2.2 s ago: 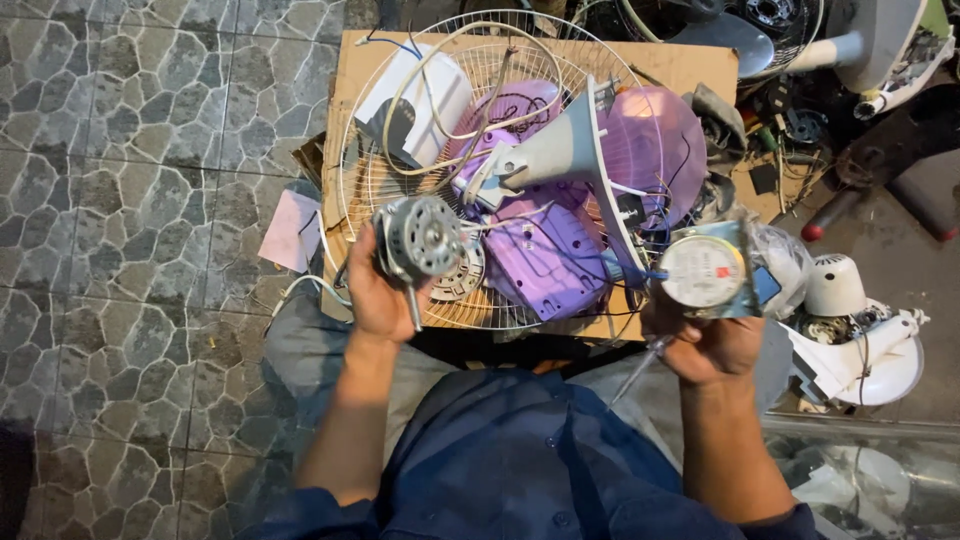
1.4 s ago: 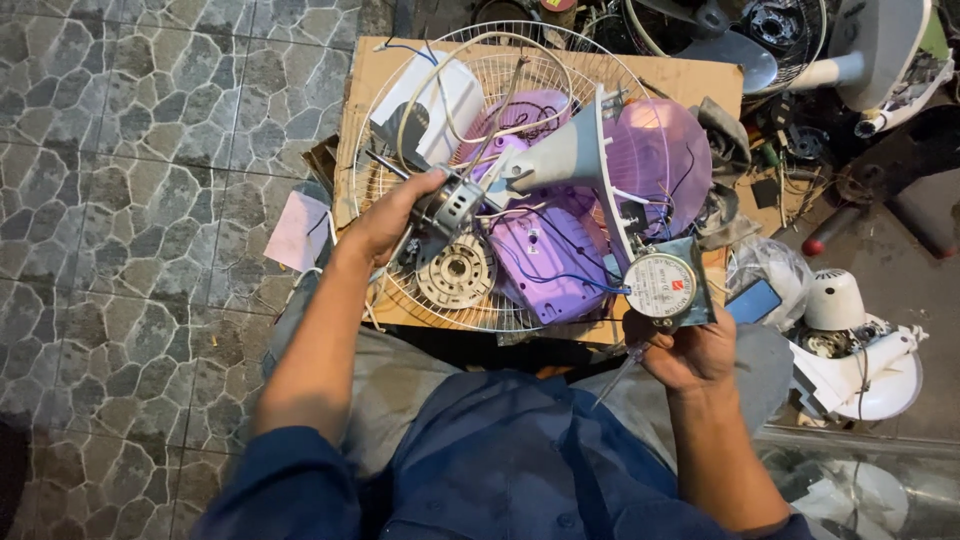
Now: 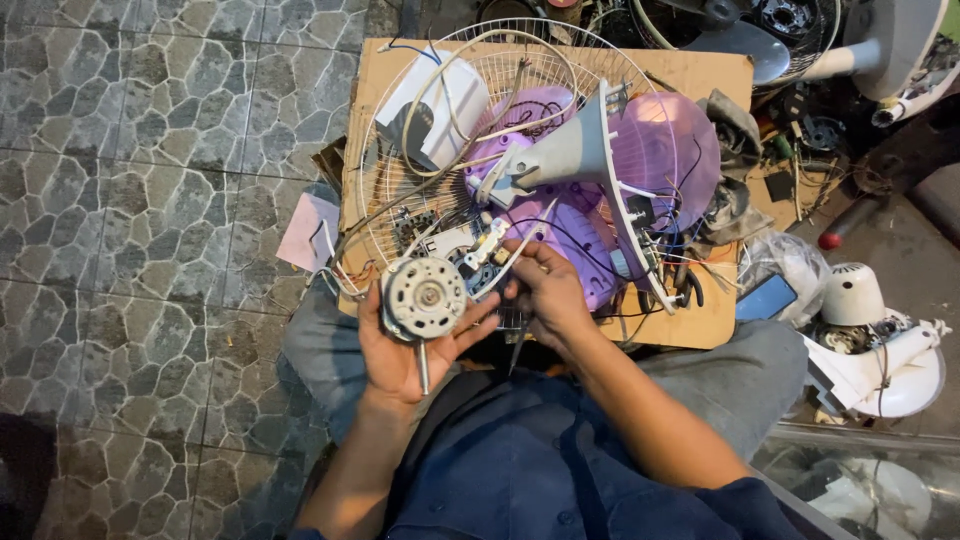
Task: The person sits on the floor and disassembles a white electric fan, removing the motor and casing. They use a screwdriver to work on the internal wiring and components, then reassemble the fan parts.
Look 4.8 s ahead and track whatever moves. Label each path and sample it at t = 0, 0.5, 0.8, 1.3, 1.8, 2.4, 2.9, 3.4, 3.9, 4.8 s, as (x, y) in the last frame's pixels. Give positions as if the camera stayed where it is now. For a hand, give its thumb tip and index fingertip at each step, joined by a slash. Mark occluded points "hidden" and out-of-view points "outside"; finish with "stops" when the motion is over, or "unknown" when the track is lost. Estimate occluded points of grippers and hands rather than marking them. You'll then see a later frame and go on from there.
silver fan motor with shaft: (423, 297) (417, 252) (428, 241) (443, 255) (449, 263) (441, 266) (380, 263) (429, 266) (417, 269) (454, 257)
small round oscillation motor on bracket: (486, 255) (501, 256) (487, 246) (499, 254) (540, 266) (569, 275) (606, 287) (547, 283) (557, 271) (529, 290)
screwdriver: (519, 342) (524, 344) (539, 344) hidden hidden (608, 308) (588, 329) (567, 351) (568, 358) (568, 375)
left hand: (362, 280)/(448, 266) (363, 242)/(432, 212) (376, 229)/(439, 204) (392, 238)/(443, 209) (389, 237)/(462, 217) (384, 244)/(432, 228) (320, 257)/(374, 232) (370, 256)/(400, 229) (352, 259)/(405, 222) (393, 243)/(433, 219)
right hand: (514, 264)/(509, 250) (524, 267)/(520, 250) (525, 267)/(519, 249) (493, 308)/(520, 224) (526, 305)/(542, 245) (548, 313)/(580, 242) (665, 261)/(582, 250) (578, 247)/(546, 221) (555, 316)/(537, 231) (546, 299)/(544, 280)

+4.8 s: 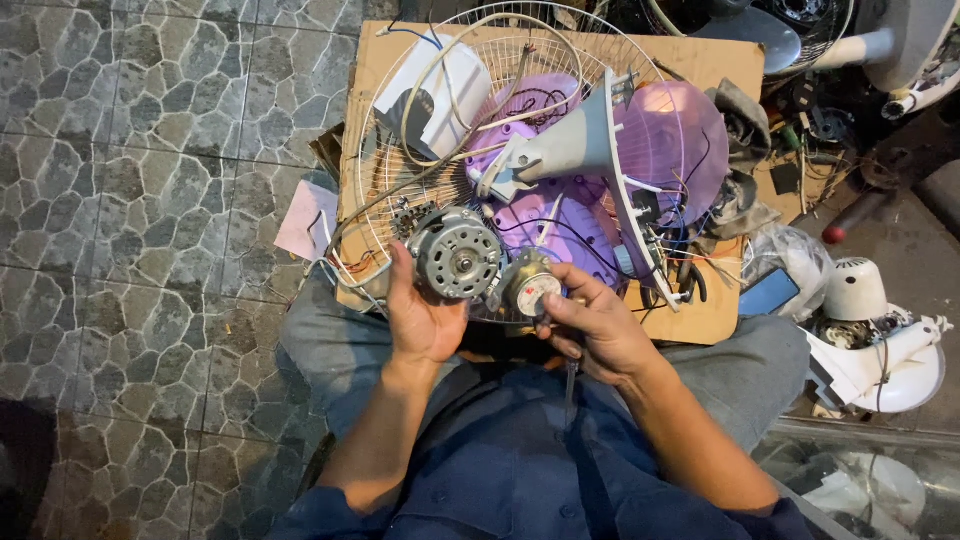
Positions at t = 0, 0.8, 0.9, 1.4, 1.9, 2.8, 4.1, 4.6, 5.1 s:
silver fan motor with shaft: (456, 255) (415, 241) (396, 232) (398, 231) (447, 221) (463, 220) stops
small round oscillation motor on bracket: (533, 288) (504, 270) (500, 261) (579, 273) (494, 250) hidden hidden hidden hidden
screwdriver: (571, 375) (559, 362) (551, 353) (576, 355) hidden hidden (863, 372) (691, 344) (672, 335)
white fan base with neck and wiring: (594, 153) (594, 153) (594, 153) (594, 153) (594, 153) (596, 178) (549, 218) stops
left hand: (394, 240)/(435, 215) (389, 244)/(382, 228) (378, 232)/(363, 213) (436, 236)/(384, 212) (463, 236)/(409, 186) (501, 253)/(480, 237) (547, 296)/(539, 257) (552, 304)/(544, 267) (540, 365)/(531, 376)
right hand: (550, 298)/(548, 278) (520, 288)/(520, 274) (510, 276)/(511, 261) (604, 277)/(581, 253) (500, 266)/(514, 245) (633, 316)/(641, 308) (831, 364)/(883, 322) (628, 306)/(627, 268) (629, 276)/(624, 263)

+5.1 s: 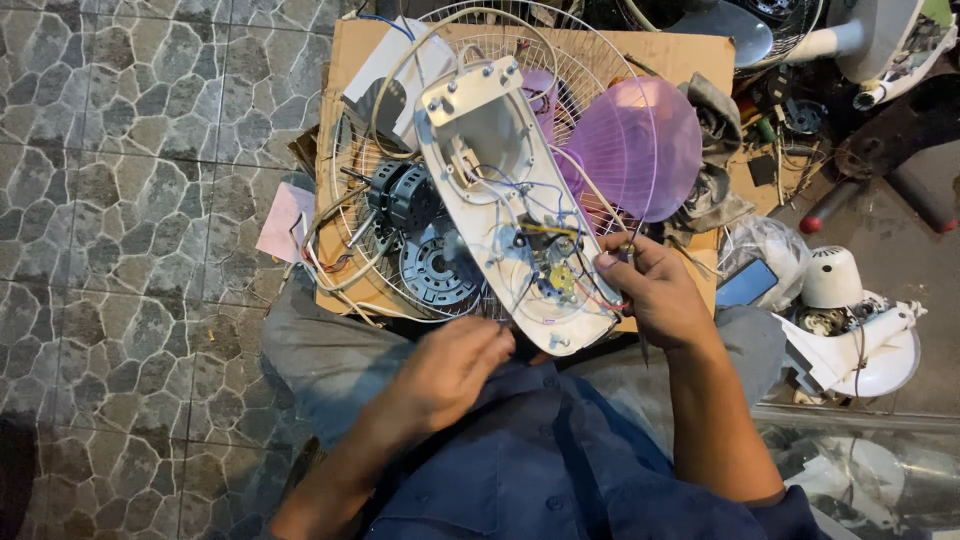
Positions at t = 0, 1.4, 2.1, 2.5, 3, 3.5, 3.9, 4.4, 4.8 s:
screwdriver: (638, 318) (638, 323) (624, 292) (610, 285) (753, 267) (661, 271) (635, 274) (628, 276) (610, 285)
white fan base with neck and wiring: (513, 204) (639, 125) (534, 155) (458, 179) (423, 191) (455, 182) (471, 192) stops
left hand: (505, 350)/(498, 362) (470, 246)/(472, 241) (472, 257)/(486, 203) (485, 284)/(499, 274) (452, 256)/(464, 252) (488, 254)/(486, 230) (501, 261)/(497, 234) (506, 259)/(506, 234) (495, 263)/(496, 245)
right hand: (595, 260)/(590, 248) (661, 244)/(652, 223) (610, 240)/(614, 217) (577, 258)/(576, 221) (767, 282)/(790, 260) (660, 282)/(691, 253) (636, 276)/(661, 256) (627, 279)/(652, 260) (617, 280)/(617, 268)

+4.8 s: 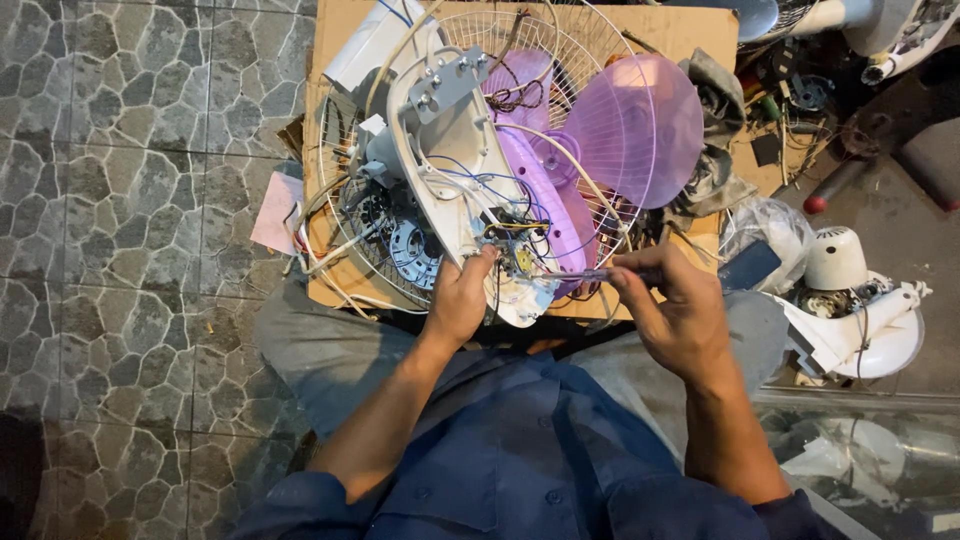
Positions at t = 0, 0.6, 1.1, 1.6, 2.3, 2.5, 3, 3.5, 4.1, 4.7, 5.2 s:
screwdriver: (607, 274) (605, 274) (605, 277) (606, 277) (608, 275) (609, 278) (611, 274) (693, 275) (551, 307) (588, 349) (614, 312)
white fan base with neck and wiring: (465, 183) (465, 183) (466, 183) (466, 182) (468, 184) (468, 185) (469, 183) (472, 179) (477, 161) (483, 165) (466, 168)
left hand: (489, 252)/(491, 233) (491, 250)/(498, 237) (492, 240)/(498, 222) (496, 251)/(494, 228) (492, 251)/(493, 234) (492, 251)/(496, 235) (492, 252)/(490, 228) (496, 248)/(493, 213) (501, 236)/(490, 208) (500, 239)/(489, 205) (494, 259)/(470, 202)
right hand: (614, 269)/(614, 256) (632, 262)/(625, 257) (614, 279)/(609, 254) (618, 282)/(613, 257) (621, 279)/(626, 258) (619, 273)/(644, 284) (614, 271)/(630, 257) (717, 244)/(721, 258) (516, 300)/(518, 295) (542, 371)/(523, 324) (565, 310)/(567, 303)

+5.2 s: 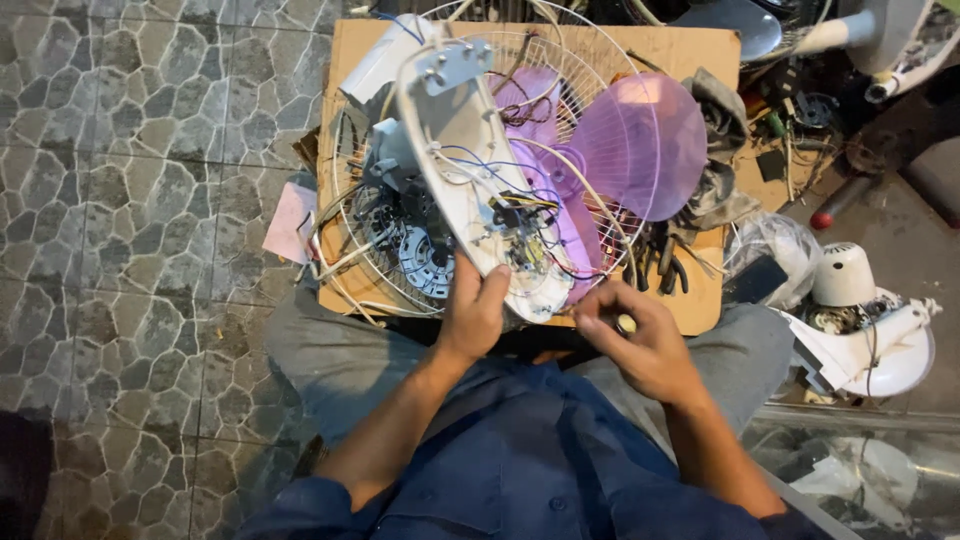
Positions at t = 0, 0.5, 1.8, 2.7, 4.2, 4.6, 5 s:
silver fan motor with shaft: (393, 204) (393, 204) (407, 189) (410, 188) (339, 208) (329, 210) (308, 221)
small round oscillation motor on bracket: hidden hidden (436, 225) (436, 225) (436, 225) (436, 225) (419, 211)
screwdriver: (622, 322) (660, 294) (669, 283) hidden hidden hidden hidden
white fan base with neck and wiring: (478, 180) (484, 188) (659, 209) (616, 150) (614, 143) (628, 139) (628, 139)
left hand: (504, 269)/(482, 213) (506, 286)/(490, 236) (420, 220)/(405, 208) (407, 183)/(384, 161) (330, 238)/(320, 201) (313, 232)/(321, 221) (291, 239)/(306, 228)
right hand: (574, 319)/(576, 312) (619, 274)/(617, 261) (657, 176)/(658, 172) (648, 104)/(658, 128) (627, 107)/(658, 95) (472, 234)/(464, 207) (435, 229)/(446, 202)

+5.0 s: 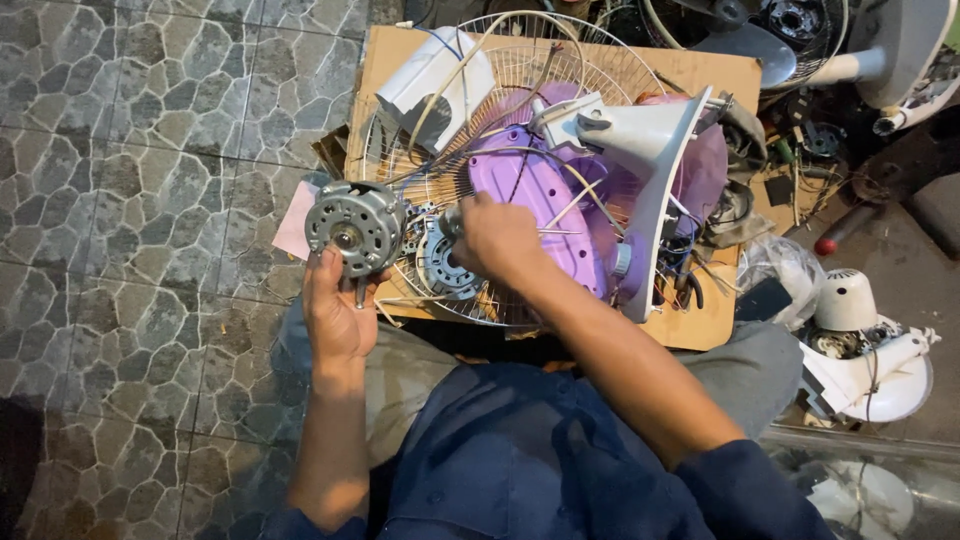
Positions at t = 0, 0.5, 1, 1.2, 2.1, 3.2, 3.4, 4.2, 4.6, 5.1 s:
silver fan motor with shaft: (354, 229) (399, 239) (451, 274) (455, 279) (444, 253) (402, 249) (410, 226) (399, 197) (425, 203) (405, 186)
small round oscillation motor on bracket: (454, 224) (644, 190) (760, 253) (769, 241) (661, 228) (466, 203) stops
screwdriver: hidden hidden (703, 350) (715, 346) (641, 346) (574, 278) (588, 320) (527, 350) (531, 347) (502, 332)
left hand: (328, 244)/(342, 235) (358, 245)/(383, 212) (383, 266)/(485, 248) (399, 272)/(479, 253) (486, 280)/(410, 222) (450, 260)/(379, 229) (462, 243)/(380, 200) (438, 215)/(373, 179) (451, 230)/(403, 166) (451, 211)/(378, 169)
right hand: (458, 241)/(470, 215) (677, 202)/(663, 185) (795, 266)/(728, 245) (798, 263)/(753, 248) (689, 247)/(659, 219) (534, 291)/(534, 288) (549, 320)/(545, 319) (516, 361)/(508, 339) (518, 353)/(513, 332) (488, 344)/(478, 315)

